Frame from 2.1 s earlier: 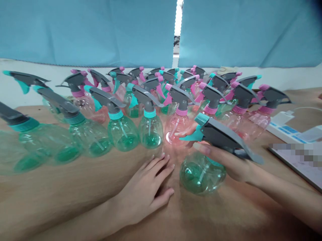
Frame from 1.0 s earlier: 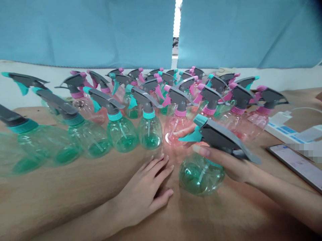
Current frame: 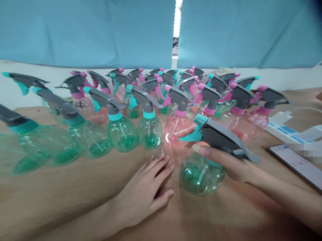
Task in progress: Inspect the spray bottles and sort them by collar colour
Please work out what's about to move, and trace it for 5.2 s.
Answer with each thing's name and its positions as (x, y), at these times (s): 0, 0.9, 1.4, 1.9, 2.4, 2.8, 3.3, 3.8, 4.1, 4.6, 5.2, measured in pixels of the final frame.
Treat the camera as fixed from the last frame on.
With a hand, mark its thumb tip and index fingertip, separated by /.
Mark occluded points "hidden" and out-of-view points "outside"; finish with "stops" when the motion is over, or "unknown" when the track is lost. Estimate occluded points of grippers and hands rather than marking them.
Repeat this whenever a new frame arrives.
green spray bottle with teal collar: (206, 165) (206, 166) (202, 167) (159, 192) outside outside outside outside outside outside outside
green spray bottle with teal collar: (14, 152) (14, 152) (14, 152) (14, 152) (14, 152) (14, 152) outside outside outside (2, 220) (153, 189)
left hand: (170, 191)/(174, 167) (170, 186)/(175, 166) (178, 189)/(179, 161) (160, 235)/(154, 177) unknown
right hand: (195, 147)/(181, 136) (197, 143)/(212, 154) (191, 148)/(183, 140) (115, 195)/(120, 170) unknown

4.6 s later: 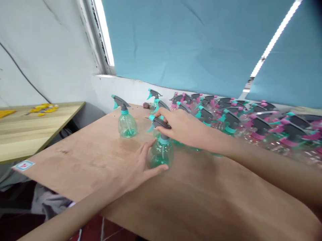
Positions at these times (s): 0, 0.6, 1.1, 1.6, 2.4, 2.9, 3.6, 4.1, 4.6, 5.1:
green spray bottle with teal collar: (162, 149) (229, 175) (256, 183) (268, 177) (267, 177) (268, 177) (267, 179) (268, 181) (268, 176) (269, 175)
left hand: (165, 164)/(156, 140) (254, 206)/(238, 163) (262, 207)/(249, 161) (228, 184)/(224, 159) (225, 177)/(223, 160) stops
right hand: (159, 127)/(156, 118) (262, 185)/(241, 139) (272, 155)/(267, 152) (278, 150)/(293, 161) (273, 153)/(268, 156) (271, 151)/(256, 140) (273, 158)/(274, 158) (279, 164)/(278, 161) (274, 152)/(276, 159) (272, 152)/(261, 141)

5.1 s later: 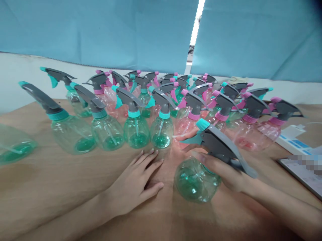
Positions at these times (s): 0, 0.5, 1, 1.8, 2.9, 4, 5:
right hand: (192, 154)/(180, 140) (191, 153)/(175, 143) (193, 155)/(181, 155) (196, 155)/(201, 161) (194, 155)/(187, 156) (196, 158)/(199, 163) unknown

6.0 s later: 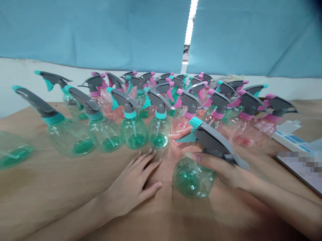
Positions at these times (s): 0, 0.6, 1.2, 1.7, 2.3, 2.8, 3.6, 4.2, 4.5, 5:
green spray bottle with teal collar: (198, 168) (199, 169) (198, 176) (125, 210) (21, 175) (33, 150) (34, 140) stops
green spray bottle with teal collar: (66, 133) (66, 133) (66, 133) (66, 133) (66, 133) (67, 142) (56, 167) (139, 187) (191, 190) (204, 173)
left hand: (160, 183)/(162, 161) (161, 182)/(164, 163) (195, 210)/(186, 162) (138, 236)/(128, 188) (2, 193)/outside (20, 161)/(5, 147) (18, 204)/(9, 169) (138, 239)/(130, 175) outside/(192, 171) (186, 212)/(179, 158)
right hand: (188, 154)/(183, 155) (189, 151)/(193, 152) (190, 155)/(182, 149) (54, 233)/(62, 201) outside/(5, 135) (18, 120)/(52, 119) (1, 141)/(28, 144) (98, 240)/(109, 180) (172, 200)/(166, 166) (197, 149)/(210, 157)

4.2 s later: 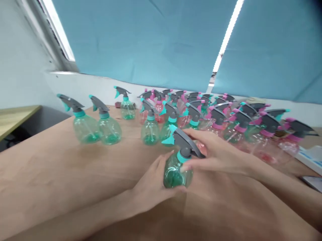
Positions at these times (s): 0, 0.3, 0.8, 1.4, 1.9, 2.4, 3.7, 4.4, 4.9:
green spray bottle with teal collar: (180, 166) (219, 174) (229, 165) (233, 163) (232, 161) (231, 162) (231, 166) (232, 162) (233, 161)
left hand: (186, 190)/(178, 154) (237, 207)/(222, 158) (213, 193)/(207, 154) (203, 184)/(201, 158) (203, 180)/(201, 159) stops
right hand: (181, 168)/(178, 147) (216, 160)/(211, 145) (228, 142)/(237, 148) (233, 138)/(240, 148) (228, 139)/(217, 132) (228, 140)/(218, 135) (232, 144)/(231, 153) (230, 141)/(220, 133) (231, 140)/(220, 133)

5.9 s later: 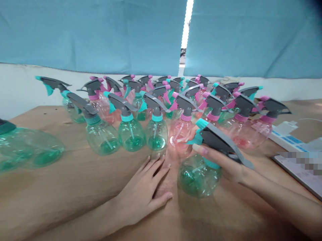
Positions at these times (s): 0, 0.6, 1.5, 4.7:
right hand: (195, 148)/(196, 152) (196, 148)/(184, 145) (190, 152)/(188, 152) (192, 155)/(199, 162)

